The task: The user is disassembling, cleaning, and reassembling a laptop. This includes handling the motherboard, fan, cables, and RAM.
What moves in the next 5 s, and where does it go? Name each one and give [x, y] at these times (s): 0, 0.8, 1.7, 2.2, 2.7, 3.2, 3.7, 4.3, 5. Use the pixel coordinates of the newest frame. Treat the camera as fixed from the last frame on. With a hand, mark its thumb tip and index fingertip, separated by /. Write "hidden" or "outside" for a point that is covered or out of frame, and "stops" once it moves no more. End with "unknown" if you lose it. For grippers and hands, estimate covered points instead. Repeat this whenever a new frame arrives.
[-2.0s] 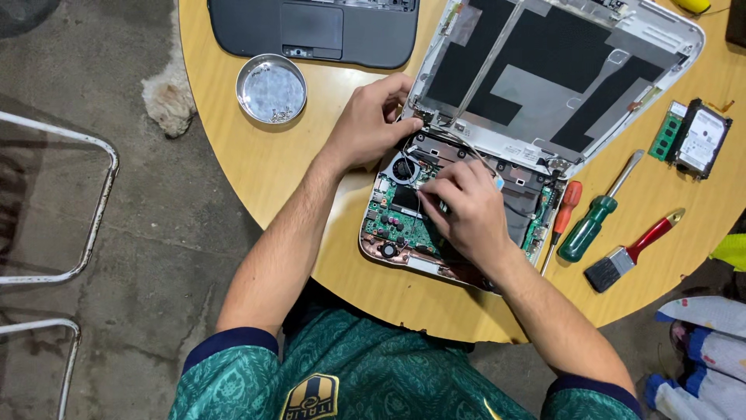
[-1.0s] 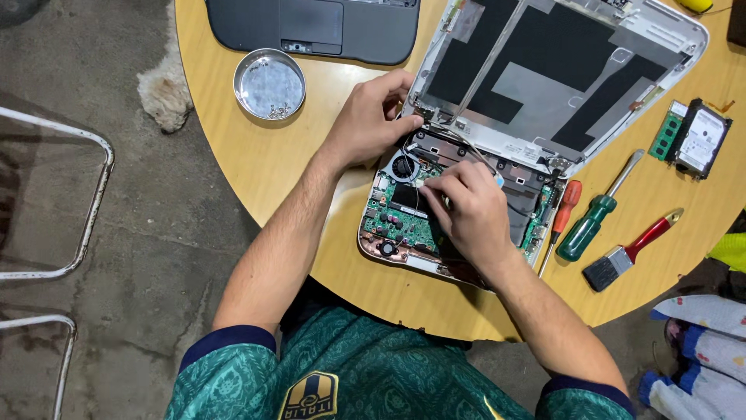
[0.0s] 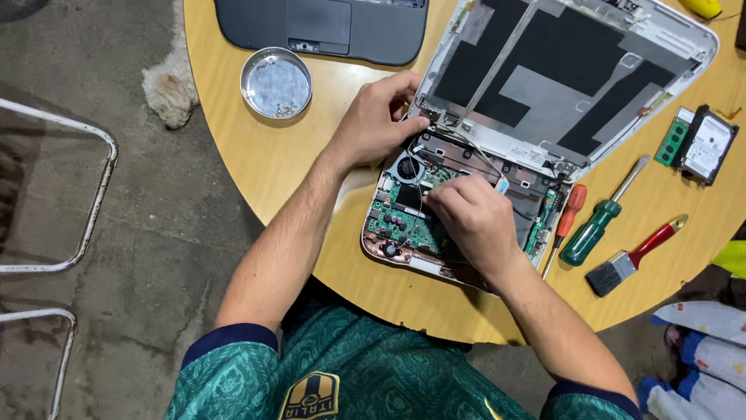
right hand: [427, 195]/[437, 197] [422, 190]/[434, 192] [421, 186]/[434, 187] [423, 188]/[435, 186] [452, 194]/[458, 177] [493, 209]/[493, 204] [487, 240]/[477, 226] [465, 221]/[453, 217] [497, 225]/[493, 222]

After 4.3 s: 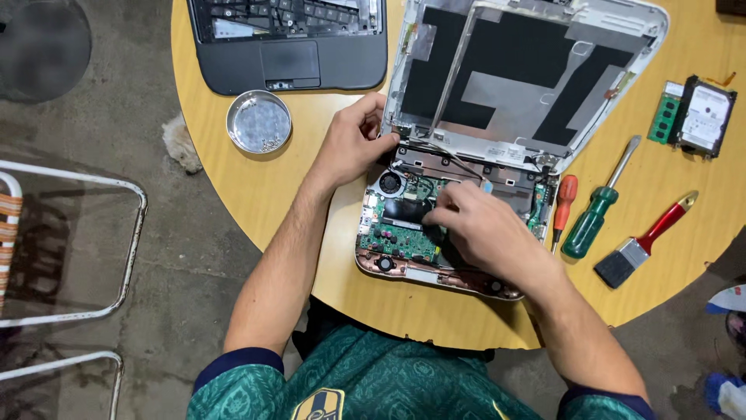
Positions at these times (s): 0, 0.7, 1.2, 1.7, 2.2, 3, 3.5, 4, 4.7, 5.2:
green RAM module: [664, 118] [664, 118] [664, 118] [664, 118] [664, 118] [664, 118] [644, 144] [650, 181] [462, 210] [413, 200]
left hand: [395, 139]/[397, 117] [394, 139]/[397, 112] [394, 138]/[398, 112] [404, 134]/[405, 115] [398, 138]/[396, 109] [393, 149]/[391, 110] [384, 148]/[378, 109] [394, 145]/[386, 107] [372, 238]/[372, 213] [371, 237]/[374, 218]
right hand: [450, 227]/[438, 224] [480, 227]/[477, 225] [489, 209]/[482, 199] [599, 230]/[602, 234] [635, 261]/[655, 255] [650, 257]/[657, 254] [641, 168]/[657, 148] [661, 196]/[681, 171] [473, 225]/[470, 190] [429, 196]/[418, 191]

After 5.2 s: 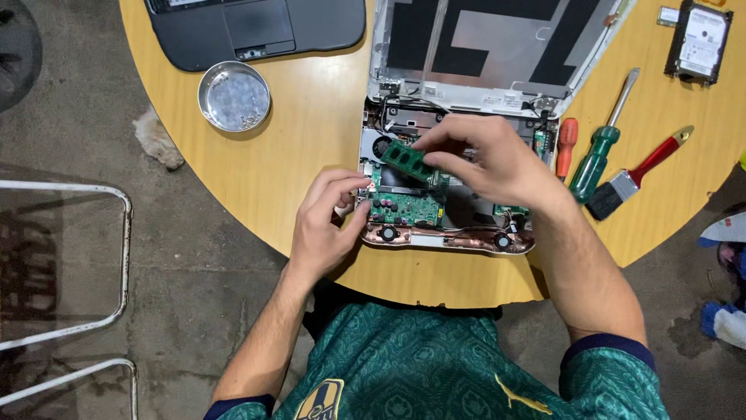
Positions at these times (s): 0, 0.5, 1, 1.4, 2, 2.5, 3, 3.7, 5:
green RAM module: [408, 160] [426, 127] [478, 118] [483, 122] [410, 176] [401, 180] stops
left hand: [369, 204]/[370, 183] [365, 199]/[369, 180] [397, 174]/[398, 158] [405, 160]/[400, 165] [367, 166]/[375, 156] [381, 182]/[385, 165] [385, 188]/[387, 164] [388, 189]/[387, 168] [389, 188]/[387, 171]
right hand: [426, 152]/[413, 147] [446, 126]/[439, 113] [500, 118]/[498, 106] [503, 121]/[502, 110] [425, 166]/[421, 166] [419, 170]/[414, 172] [417, 170]/[416, 173] [415, 196]/[415, 173] [430, 195]/[427, 179]

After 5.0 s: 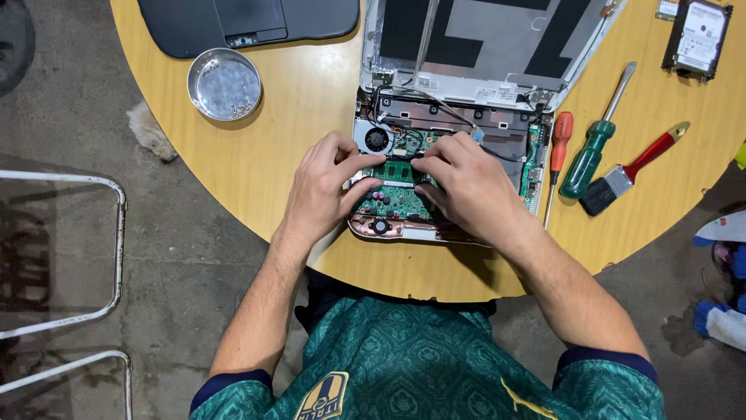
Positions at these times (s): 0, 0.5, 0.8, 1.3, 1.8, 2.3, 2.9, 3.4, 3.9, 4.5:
left hand: [381, 179]/[379, 161] [381, 176]/[380, 170] [381, 177]/[377, 163] [377, 178]/[376, 161] [376, 175]/[371, 160] [369, 161]/[367, 150] [368, 156]/[369, 148] [401, 139]/[399, 127] [343, 146]/[355, 143] [323, 143]/[346, 143]
right hand: [423, 187]/[420, 170] [422, 187]/[421, 170] [422, 188]/[421, 173] [408, 184]/[414, 165] [440, 178]/[442, 165] [448, 205]/[448, 199] [568, 159]/[575, 160] [639, 185]/[645, 189] [618, 187]/[623, 190] [609, 186]/[614, 188]

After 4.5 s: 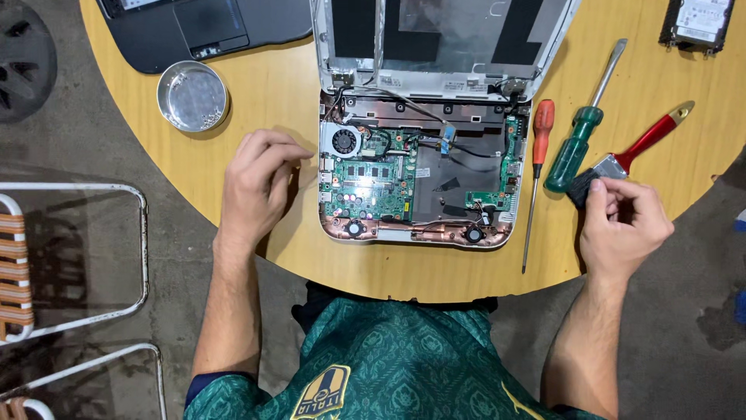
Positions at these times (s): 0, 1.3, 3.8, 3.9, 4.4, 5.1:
black laptop palmrest cover: [204, 19] [204, 19] outside outside outside [475, 219]
left hand: [282, 154]/[305, 152] [382, 173]/[382, 162] [260, 8]/outside outside [284, 130]/[277, 29] [509, 330]/[542, 310]
right hand: [601, 180]/[605, 183] [635, 177]/[639, 175] [721, 81]/[697, 64] [728, 80]/[709, 92] outside/[734, 123] [519, 313]/[523, 274]

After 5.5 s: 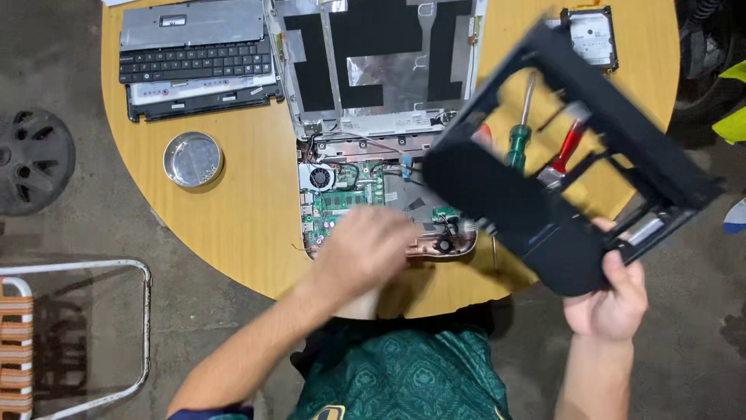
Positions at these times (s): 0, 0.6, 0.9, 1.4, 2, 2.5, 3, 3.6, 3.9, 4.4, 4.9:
black laptop palmrest cover: [571, 163] [635, 140] [620, 131] [566, 159] [345, 188] [357, 188] [400, 171] [393, 173] [395, 174] [391, 181] [392, 183]
left hand: [403, 236]/[418, 226] [389, 156]/[385, 151] [388, 145]/[382, 143] [427, 211]/[435, 193] [367, 238]/[336, 208] [394, 285]/[385, 221] [331, 209]/[314, 172] [330, 203]/[291, 162] [341, 213]/[295, 167] [339, 216]/[297, 170] [347, 215]/[305, 173]
right hand: [612, 255]/[600, 223] [624, 235]/[625, 208] [614, 224]/[614, 199] [596, 259]/[594, 220] [459, 288]/[446, 211] [470, 226]/[482, 194] [481, 218]/[502, 191] [476, 210]/[492, 183] [476, 212]/[497, 180] [460, 226]/[489, 195] [459, 228]/[488, 199]

